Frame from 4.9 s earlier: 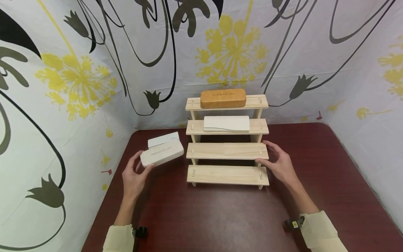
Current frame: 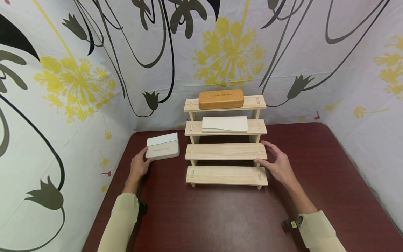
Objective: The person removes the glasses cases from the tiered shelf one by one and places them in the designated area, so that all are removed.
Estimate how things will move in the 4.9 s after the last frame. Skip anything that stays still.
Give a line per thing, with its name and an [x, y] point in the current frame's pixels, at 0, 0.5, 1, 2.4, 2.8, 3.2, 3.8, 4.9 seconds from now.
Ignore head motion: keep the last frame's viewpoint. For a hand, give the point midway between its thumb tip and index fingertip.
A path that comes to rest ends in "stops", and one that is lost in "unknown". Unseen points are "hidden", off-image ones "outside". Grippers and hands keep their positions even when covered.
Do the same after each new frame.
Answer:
left hand: [152, 152] [152, 152] [149, 151] [158, 138] [165, 133] [170, 130] [182, 129] [199, 125]
right hand: [262, 151] [262, 151] [262, 151] [264, 148] [266, 143] [266, 139] [264, 135] [263, 128]

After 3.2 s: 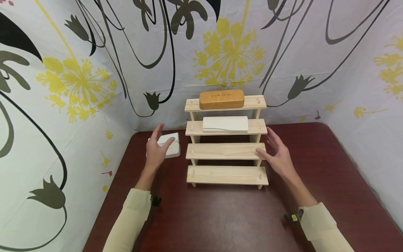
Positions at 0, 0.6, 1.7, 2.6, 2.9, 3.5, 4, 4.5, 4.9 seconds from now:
left hand: [171, 130] [183, 129] [200, 124] [208, 122] [209, 121] [210, 123] [211, 123] [212, 125] [211, 126]
right hand: [266, 139] [264, 135] [263, 128] stops

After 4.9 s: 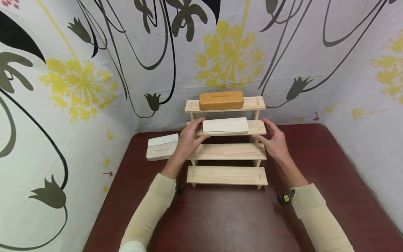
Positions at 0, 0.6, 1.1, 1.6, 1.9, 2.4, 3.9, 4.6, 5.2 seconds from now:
white glasses case with curved flap: [225, 126] [226, 127] [226, 127] [225, 128] [224, 128] [222, 130] [211, 140] [203, 145] [191, 149]
left hand: [211, 127] [212, 129] [211, 129] [211, 129] [210, 130] [208, 133] [195, 143] [187, 148] [177, 152]

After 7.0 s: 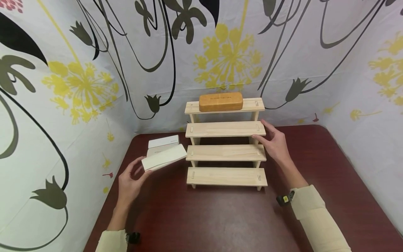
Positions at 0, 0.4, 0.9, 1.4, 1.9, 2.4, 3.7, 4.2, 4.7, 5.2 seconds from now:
white glasses case with curved flap: [164, 157] [163, 160] [164, 164] stops
left hand: [151, 164] [149, 166] [151, 170] [152, 171] [153, 171] [153, 171] [152, 172] [151, 171] stops

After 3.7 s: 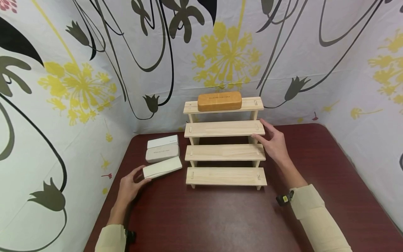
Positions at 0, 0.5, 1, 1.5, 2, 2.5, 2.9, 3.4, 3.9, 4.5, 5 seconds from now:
left hand: [151, 173] [150, 171] [151, 170] [151, 169] [151, 168] [151, 167] [150, 167] [149, 165] [148, 165] [147, 165] [145, 161]

